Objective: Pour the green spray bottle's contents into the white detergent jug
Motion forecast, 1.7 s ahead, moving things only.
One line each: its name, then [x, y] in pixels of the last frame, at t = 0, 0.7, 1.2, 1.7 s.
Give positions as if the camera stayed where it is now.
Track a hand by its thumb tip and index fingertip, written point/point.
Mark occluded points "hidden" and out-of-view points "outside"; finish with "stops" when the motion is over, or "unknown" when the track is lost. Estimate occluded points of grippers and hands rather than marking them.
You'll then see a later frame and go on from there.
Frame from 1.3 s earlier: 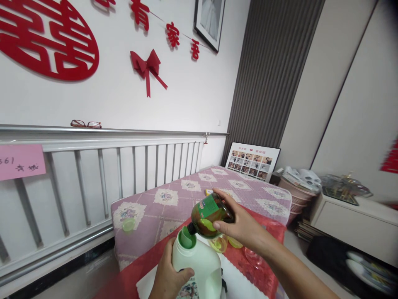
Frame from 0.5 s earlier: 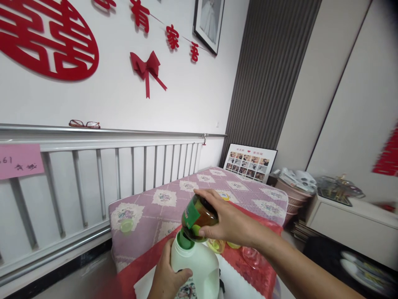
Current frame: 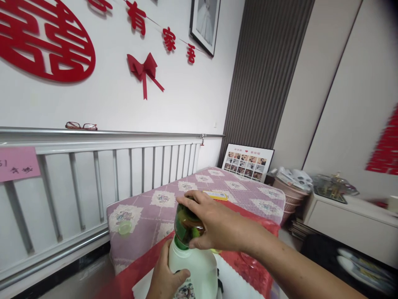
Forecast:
dark green bottle: [188, 223] [233, 261] [243, 294] outside
white detergent jug: [194, 275] [191, 282] [191, 283] [185, 270]
left hand: [183, 268]/[173, 237] [180, 269]/[170, 242] [180, 271]/[169, 252] [175, 247]/[163, 237]
right hand: [193, 248]/[175, 198] [251, 258]/[234, 253] [260, 295]/[236, 286] outside/[235, 290]

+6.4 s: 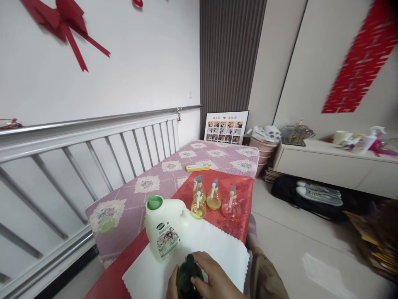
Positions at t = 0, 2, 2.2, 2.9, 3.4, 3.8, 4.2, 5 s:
right hand: [197, 283]/[186, 268] [201, 286]/[189, 278] [199, 285]/[188, 277] [194, 285]/[195, 271] [192, 285]/[185, 251] [190, 280]/[183, 268] [186, 276]/[192, 268] [190, 271]/[186, 261]

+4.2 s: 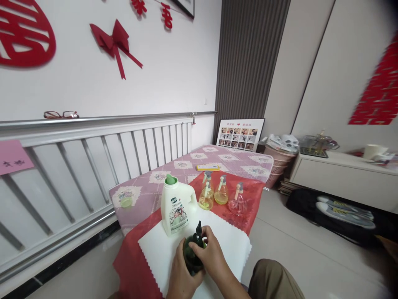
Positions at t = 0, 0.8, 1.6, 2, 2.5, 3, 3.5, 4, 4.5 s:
black pump head: [199, 231] [200, 228] [198, 230] [199, 231] [199, 234] [195, 236] [192, 242] [189, 245] [190, 245]
left hand: [197, 267]/[183, 240] [199, 273]/[183, 240] [200, 272]/[184, 240] [200, 272]/[184, 240] [199, 272]/[183, 239] [188, 250]/[184, 237] [193, 246]/[191, 238] [190, 252]/[192, 237] [194, 248]/[194, 239]
right hand: [194, 243]/[199, 237] [197, 237]/[194, 232] [200, 246]/[190, 237] [198, 245]/[192, 236] [194, 245]/[193, 238] [193, 249]/[193, 243] [194, 257]/[192, 239] stops

